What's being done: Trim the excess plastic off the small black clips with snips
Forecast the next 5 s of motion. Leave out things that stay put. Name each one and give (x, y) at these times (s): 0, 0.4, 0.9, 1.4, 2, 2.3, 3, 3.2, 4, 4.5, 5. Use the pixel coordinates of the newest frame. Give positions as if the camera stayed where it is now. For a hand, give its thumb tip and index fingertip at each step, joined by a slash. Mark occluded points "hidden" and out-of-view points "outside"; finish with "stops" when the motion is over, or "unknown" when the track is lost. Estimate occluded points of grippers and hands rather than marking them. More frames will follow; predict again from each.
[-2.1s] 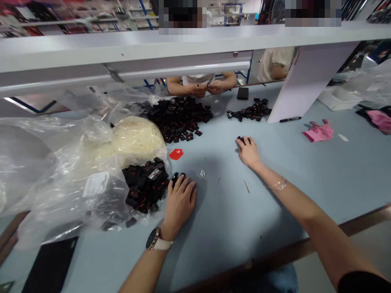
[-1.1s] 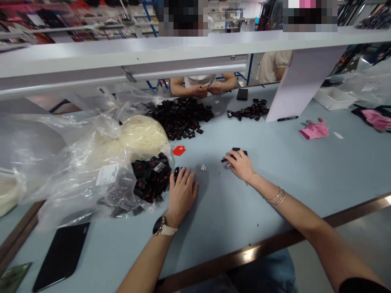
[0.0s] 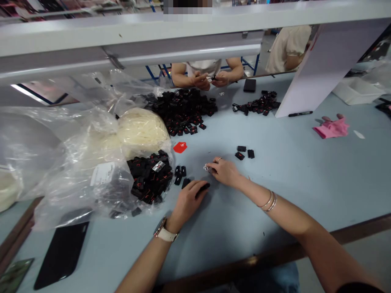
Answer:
metal snips: (211, 170) (213, 169) (212, 171) (219, 165) (215, 171) (212, 174) (210, 178) (214, 179) (220, 169) (214, 177) (210, 178)
right hand: (211, 170)/(207, 167) (213, 169)/(209, 168) (210, 171)/(207, 170) (219, 167)/(212, 164) (208, 174)/(211, 167) (205, 180)/(208, 172) (205, 182)/(205, 175) (208, 181)/(205, 172) (217, 168)/(216, 168) (211, 177)/(204, 178) (202, 181)/(202, 183)

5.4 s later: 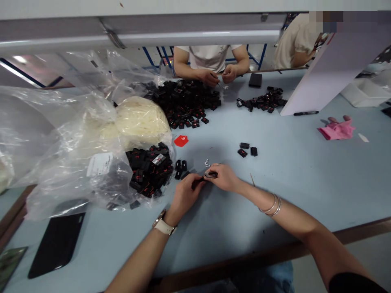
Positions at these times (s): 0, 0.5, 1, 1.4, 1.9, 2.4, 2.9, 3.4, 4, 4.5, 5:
metal snips: (211, 175) (211, 176) (223, 165) (222, 169) (212, 179) (213, 179) (212, 178) (212, 183) (221, 174) (220, 174) (218, 175)
right hand: (205, 178)/(203, 178) (205, 179)/(205, 177) (216, 159)/(214, 171) (223, 158)/(216, 169) (208, 177)/(202, 176) (210, 178)/(203, 180) (209, 177)/(204, 178) (209, 181)/(204, 182) (223, 161)/(214, 174) (215, 168)/(212, 178) (213, 169)/(211, 178)

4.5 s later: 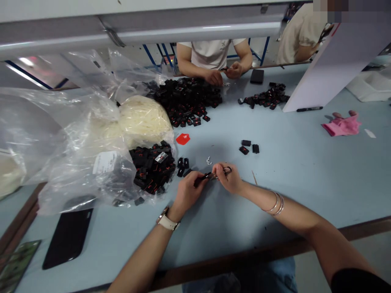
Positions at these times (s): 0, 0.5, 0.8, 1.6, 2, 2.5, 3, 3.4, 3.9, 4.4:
metal snips: (221, 172) (219, 173) (218, 173) (216, 176) (222, 170) (221, 169) (220, 169) (217, 169) (222, 166) (226, 164)
right hand: (217, 165)/(213, 175) (214, 167)/(213, 176) (211, 168)/(212, 177) (207, 171)/(209, 178) (211, 168)/(212, 173) (210, 166)/(211, 172) (209, 166)/(210, 171) (206, 166)/(208, 170) (213, 160)/(216, 169) (217, 154)/(220, 165)

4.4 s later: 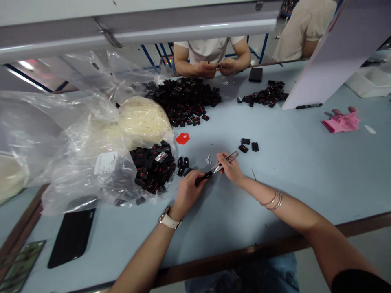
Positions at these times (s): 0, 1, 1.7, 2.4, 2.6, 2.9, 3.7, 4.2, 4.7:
metal snips: (225, 162) (224, 162) (220, 168) (239, 142) (240, 144) (222, 163) (213, 165) (212, 166) (216, 161)
small black clip: (206, 175) (205, 174) hidden hidden hidden hidden (190, 164) stops
small black clip: (243, 148) (243, 148) (243, 148) (232, 161) (228, 166) (223, 172) (207, 179) (207, 179) (204, 174)
left hand: (205, 178)/(204, 178) (208, 179)/(206, 176) (201, 178)/(207, 173) (193, 176)/(201, 170) (196, 175)/(202, 170) (209, 181)/(210, 174) (209, 180)/(209, 178) (208, 179)/(209, 178) (205, 176)/(204, 174)
right hand: (217, 153)/(220, 163) (218, 153)/(219, 164) (210, 164)/(216, 178) (239, 145)/(240, 148) (244, 151)/(244, 151) (217, 170)/(230, 171) (210, 165)/(210, 164) (212, 166)/(211, 165) (210, 164)/(211, 168)

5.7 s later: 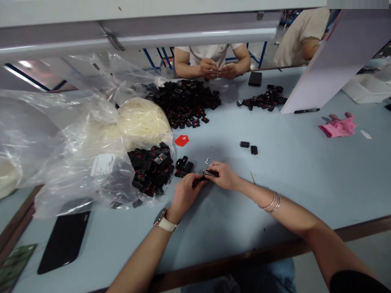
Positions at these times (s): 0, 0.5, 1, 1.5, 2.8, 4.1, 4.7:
metal snips: (211, 173) (214, 177) (214, 165) (214, 172) (211, 183) (219, 168) (219, 169)
right hand: (205, 176)/(205, 177) (207, 180)/(204, 179) (211, 165)/(211, 166) (207, 172)/(206, 173) (209, 182)/(203, 179) (215, 161)/(212, 172) (213, 163)/(211, 174)

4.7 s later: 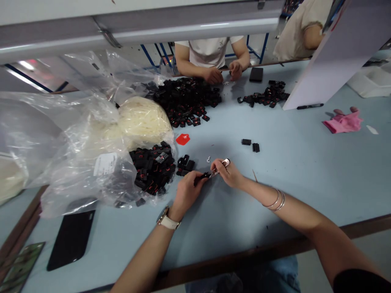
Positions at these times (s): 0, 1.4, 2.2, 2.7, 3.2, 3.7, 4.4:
metal snips: (221, 167) (220, 168) (221, 168) (218, 169) (217, 171) (227, 160) (226, 161)
left hand: (205, 177)/(203, 178) (205, 177)/(204, 177) (205, 177)/(203, 177) (204, 177)/(204, 177) (204, 177)/(203, 177) (204, 178)/(201, 173) (216, 190)/(215, 183)
right hand: (215, 161)/(212, 172) (215, 161)/(213, 172) (215, 162)/(214, 172) (212, 165)/(210, 173) (209, 169)/(210, 175) (223, 150)/(221, 160) (222, 150)/(220, 161)

